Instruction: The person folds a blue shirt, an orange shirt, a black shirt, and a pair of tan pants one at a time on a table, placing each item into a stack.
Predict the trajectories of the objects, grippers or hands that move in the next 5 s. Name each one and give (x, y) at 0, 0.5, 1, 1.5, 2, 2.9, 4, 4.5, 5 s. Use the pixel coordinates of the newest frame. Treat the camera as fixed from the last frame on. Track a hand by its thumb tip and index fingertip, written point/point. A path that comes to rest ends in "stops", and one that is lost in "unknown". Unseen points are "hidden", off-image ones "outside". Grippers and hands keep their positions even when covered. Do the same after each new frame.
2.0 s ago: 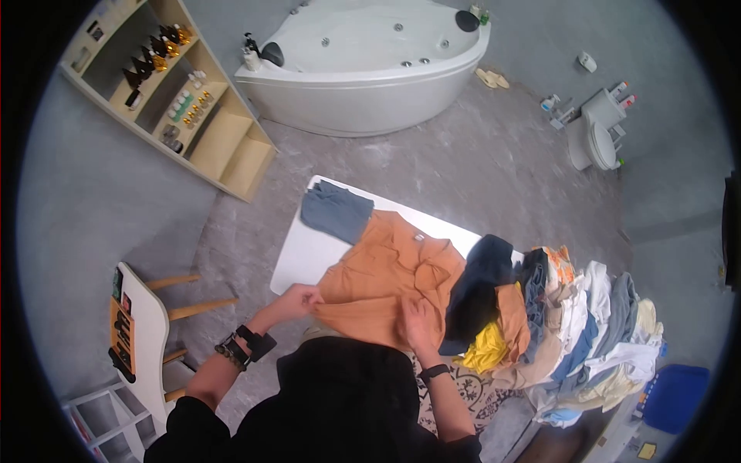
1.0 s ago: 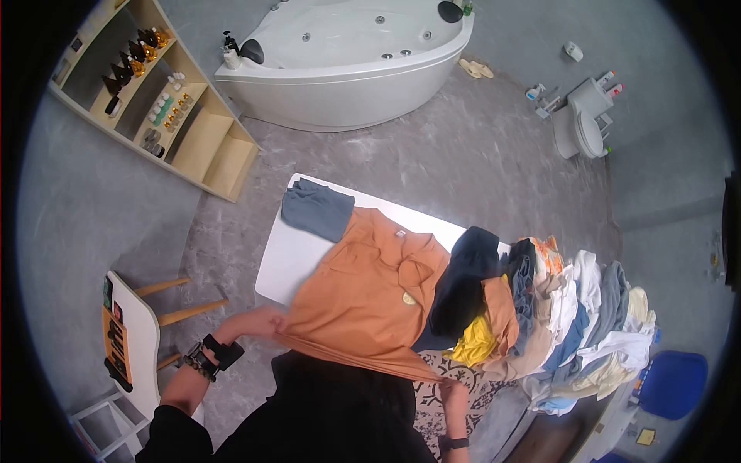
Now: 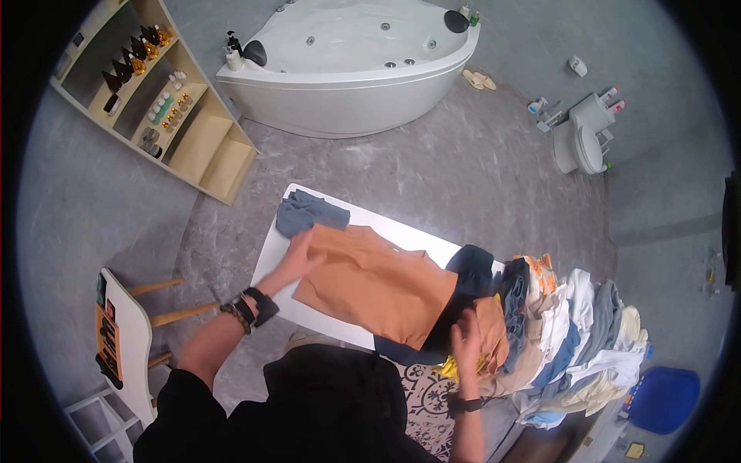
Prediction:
orange collared shirt: (376, 284) (374, 282) (372, 307) (375, 301) (362, 321) (345, 295) (343, 286) (289, 273) (292, 274)
bunch of navy, black, yellow and orange clothes: (465, 310) (465, 310) (465, 310) (465, 310) (465, 310) (465, 310) (465, 310) (465, 310) (448, 318)
left hand: (323, 256)/(321, 238) (327, 306)/(334, 292) (306, 298)/(316, 298) (327, 309)/(349, 301) (362, 311)/(368, 311) (317, 324)/(321, 321) (323, 295)/(320, 293) (263, 280)/(260, 274) (285, 278)/(284, 260)
right hand: (454, 328)/(464, 314) (406, 340)/(409, 325) (440, 331)/(433, 330) (420, 329)/(413, 318) (379, 337)/(375, 314) (366, 340)/(362, 330) (357, 315)/(368, 292) (356, 324)/(362, 306) (451, 351)/(490, 347)

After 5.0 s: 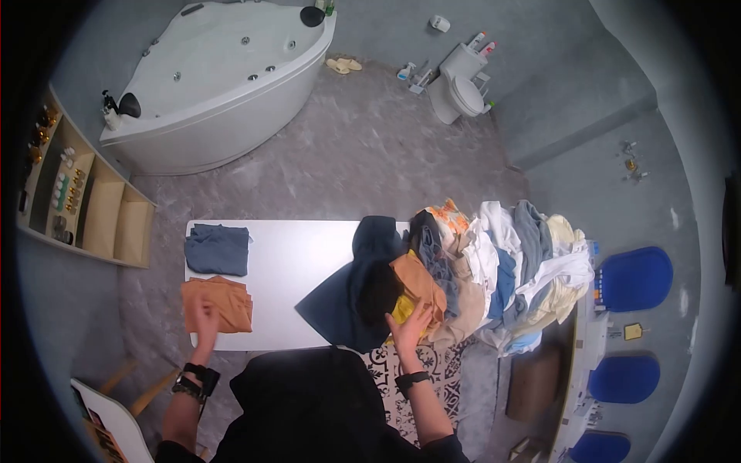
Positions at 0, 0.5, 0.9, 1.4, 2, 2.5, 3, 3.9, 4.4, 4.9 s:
blue-grey printed T-shirt: (435, 257) (435, 257) (435, 257) (435, 257) (435, 257) (434, 257) (474, 257) (524, 297) (547, 278) (502, 291)
black printed T-shirt: (417, 229) (417, 229) (417, 229) (417, 229) (417, 229) (417, 229) (423, 239) (509, 257) (518, 258) (520, 266)
bunch of navy, black, yellow and orange clothes: (376, 289) (382, 282) (423, 279) (545, 259) (488, 275) (488, 276) (513, 319) stops
left hand: (215, 310)/(207, 294) (379, 298)/(357, 281) (450, 289)/(434, 268) (536, 288)/(531, 259) (472, 293)/(468, 284) (429, 277)/(404, 256) (472, 268)/(465, 252) (499, 291)/(503, 275) (519, 292)/(524, 274) (482, 282)/(486, 277)
right hand: (389, 316)/(423, 298) (400, 304)/(419, 275) (448, 298)/(457, 274) (558, 287)/(571, 271) (498, 295)/(511, 276) (509, 299)/(521, 288) (488, 300)/(500, 282) (531, 302)/(525, 296) (557, 281)/(556, 279) (528, 274)/(522, 276)

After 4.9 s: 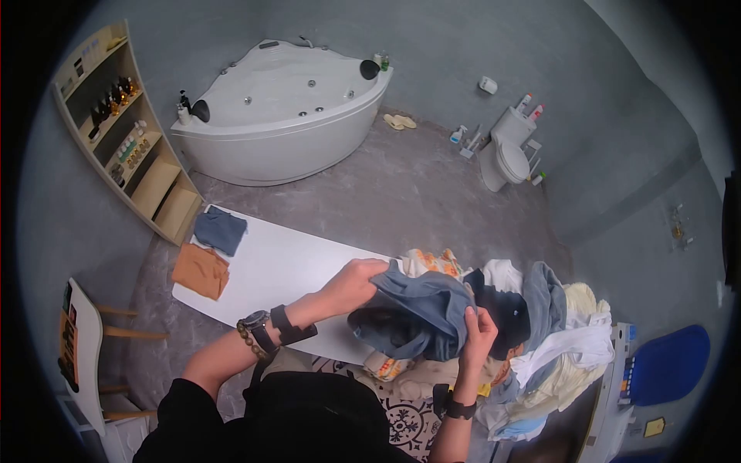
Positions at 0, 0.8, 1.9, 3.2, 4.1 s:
blue-grey printed T-shirt: (417, 313) (274, 254) (301, 281) (291, 256) (236, 293)
left hand: (377, 284)/(383, 280) (248, 201)/(242, 218) (270, 232)/(258, 210) (224, 200)/(239, 190) (180, 285)/(194, 275)
right hand: (471, 309)/(465, 312) (400, 291)/(396, 270) (434, 282)/(426, 290) (450, 287)/(449, 279) (381, 371)/(376, 367)

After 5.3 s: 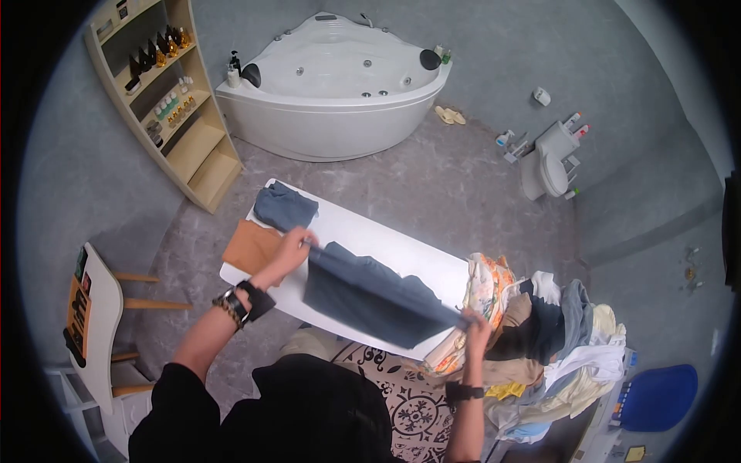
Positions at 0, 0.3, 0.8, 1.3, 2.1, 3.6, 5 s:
blue-grey printed T-shirt: (376, 299) (430, 222) (408, 252) (383, 283) (382, 288) (382, 282) (379, 287)
left hand: (303, 245)/(313, 241) (356, 140)/(361, 132) (311, 236)/(322, 234) (295, 309)/(305, 308) (336, 268)/(346, 250) (340, 245)/(334, 243) (316, 314)/(317, 313)
right hand: (473, 324)/(468, 317) (542, 278)/(544, 274) (488, 337)/(496, 340) (429, 368)/(437, 370) (437, 303)/(442, 303) (414, 327)/(427, 314) (440, 338)/(439, 337)

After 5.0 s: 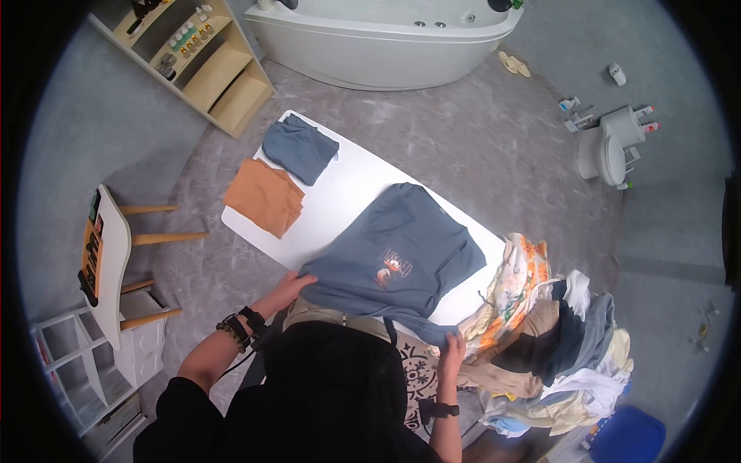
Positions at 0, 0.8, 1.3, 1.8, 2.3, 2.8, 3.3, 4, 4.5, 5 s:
blue-grey printed T-shirt: (394, 260) (424, 257) (427, 249) (434, 250) (417, 254) (421, 244) (415, 244) (406, 262) (394, 255) (389, 247)
left hand: (315, 280)/(319, 277) (357, 256)/(367, 246) (378, 269)/(393, 247) (379, 244)/(387, 239) (322, 237)/(332, 239) (372, 185)/(379, 169) (348, 267)/(365, 252) (350, 237)/(354, 235) (351, 239)/(338, 227) (362, 235)/(367, 239)
right hand: (450, 334)/(449, 330) (467, 322)/(470, 315) (474, 305)/(474, 307) (486, 313)/(486, 315) (443, 352)/(456, 343) (488, 295)/(500, 286) (425, 315)/(438, 298) (446, 306)/(452, 299) (434, 292)/(444, 292) (386, 279)/(396, 263)

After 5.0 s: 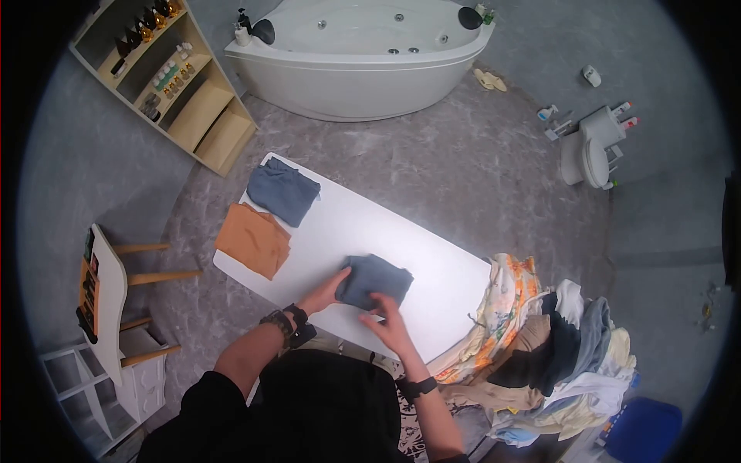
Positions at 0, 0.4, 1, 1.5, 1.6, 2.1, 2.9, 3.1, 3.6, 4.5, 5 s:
blue-grey printed T-shirt: (375, 282) (374, 281) (290, 192) (287, 187) (287, 188) (280, 189) stops
black printed T-shirt: (556, 346) (556, 346) (556, 346) (556, 346) (556, 346) (556, 346) (583, 384) (602, 413) (552, 391) (455, 319) (425, 310)
left hand: (348, 273)/(354, 275) (356, 287)/(357, 266) (264, 193)/(267, 180) (260, 181)/(264, 173) (260, 181)/(263, 172) (274, 211)/(276, 197) (436, 339)/(442, 335) (513, 375)/(531, 348) (544, 332)/(535, 327) (397, 318)/(407, 316) (375, 335)/(382, 318)
right hand: (374, 315)/(382, 298) (385, 330)/(390, 318) (403, 345)/(405, 340) (407, 362)/(408, 355) (406, 363)/(407, 355) (452, 366)/(452, 367) (602, 397)/(598, 395) (627, 419)/(626, 413) (622, 407)/(608, 415) (484, 380)/(495, 375) (425, 372)/(426, 363)

